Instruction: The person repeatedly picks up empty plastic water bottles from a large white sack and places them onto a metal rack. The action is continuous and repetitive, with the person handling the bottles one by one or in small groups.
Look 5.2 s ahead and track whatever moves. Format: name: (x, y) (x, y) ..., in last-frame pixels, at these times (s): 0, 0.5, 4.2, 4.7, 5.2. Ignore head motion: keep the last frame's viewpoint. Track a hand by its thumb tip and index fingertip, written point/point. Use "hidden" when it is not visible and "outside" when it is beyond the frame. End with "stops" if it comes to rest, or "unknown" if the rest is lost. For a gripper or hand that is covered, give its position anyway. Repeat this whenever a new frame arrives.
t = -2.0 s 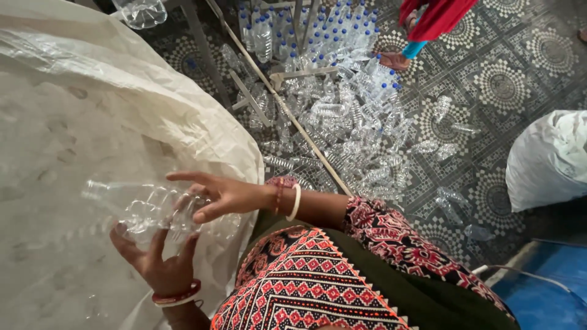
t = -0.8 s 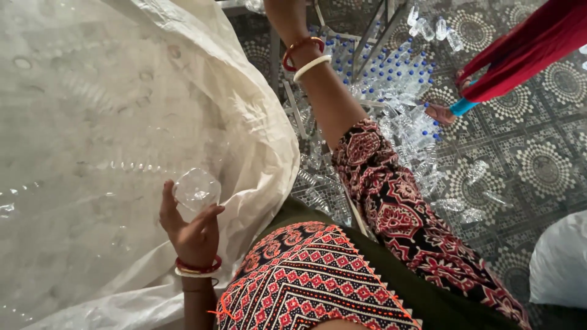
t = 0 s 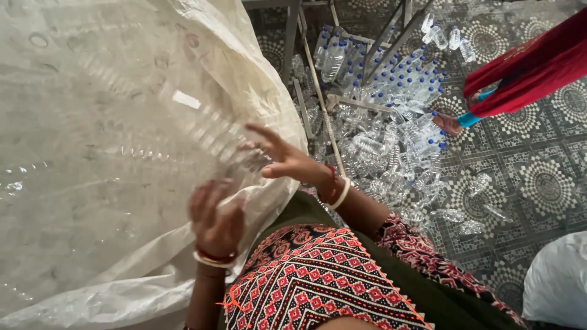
clear empty plastic bottle: (211, 130) (323, 49) hidden hidden hidden
clear empty plastic bottle: hidden hidden (225, 141) (354, 38) outside
left hand: (237, 203)/(240, 200) (168, 198)/(122, 184) unknown
right hand: (262, 174)/(245, 126) (298, 92)/(338, 57) (251, 180)/(259, 146) (331, 75)/(386, 38) outside

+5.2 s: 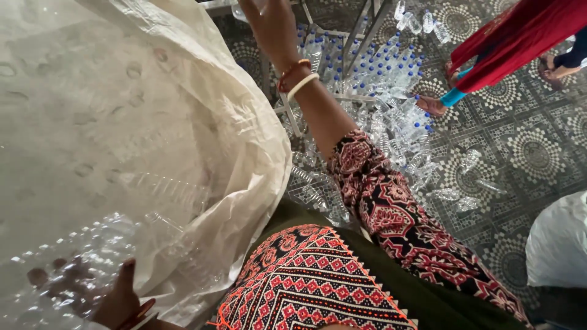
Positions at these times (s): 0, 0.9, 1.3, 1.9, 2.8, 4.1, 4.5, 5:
clear empty plastic bottle: (96, 248) (212, 168) (284, 36) (242, 9) (254, 10) hidden hidden hidden
clear empty plastic bottle: (60, 284) (139, 199) (121, 223) (120, 228) (205, 153) (244, 20) (246, 21) (240, 30)
clear empty plastic bottle: hidden hidden hidden hidden hidden (212, 228) (216, 236) (196, 259)
left hand: (142, 277)/(113, 292) (217, 227)/(181, 201) (172, 236)/(151, 227) (168, 239)/(149, 229) (204, 212)/(160, 193) (195, 221)/(177, 212) (223, 243)/(184, 216) (208, 278)/(168, 259)
right hand: (241, 3)/outside (242, 189)/(239, 134) (270, 76)/(308, 31) (234, 13)/outside (235, 200)/(226, 147) (241, 17)/outside (247, 29)/outside (218, 158)/(212, 138)

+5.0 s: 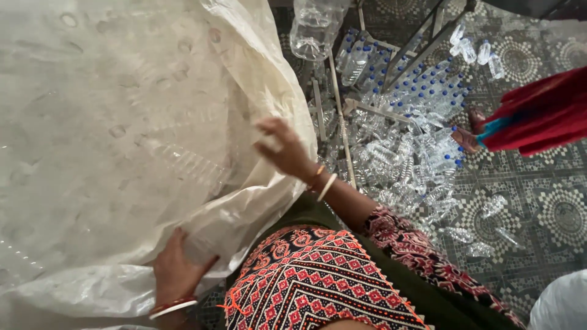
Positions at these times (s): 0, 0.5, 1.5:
clear empty plastic bottle: (209, 237) (178, 165) (181, 182)
left hand: (217, 259)/(184, 231) (177, 182)/(184, 172) (177, 195)/(186, 174)
right hand: (255, 146)/(256, 125) (236, 174)/(222, 141) (228, 157)/(229, 128)

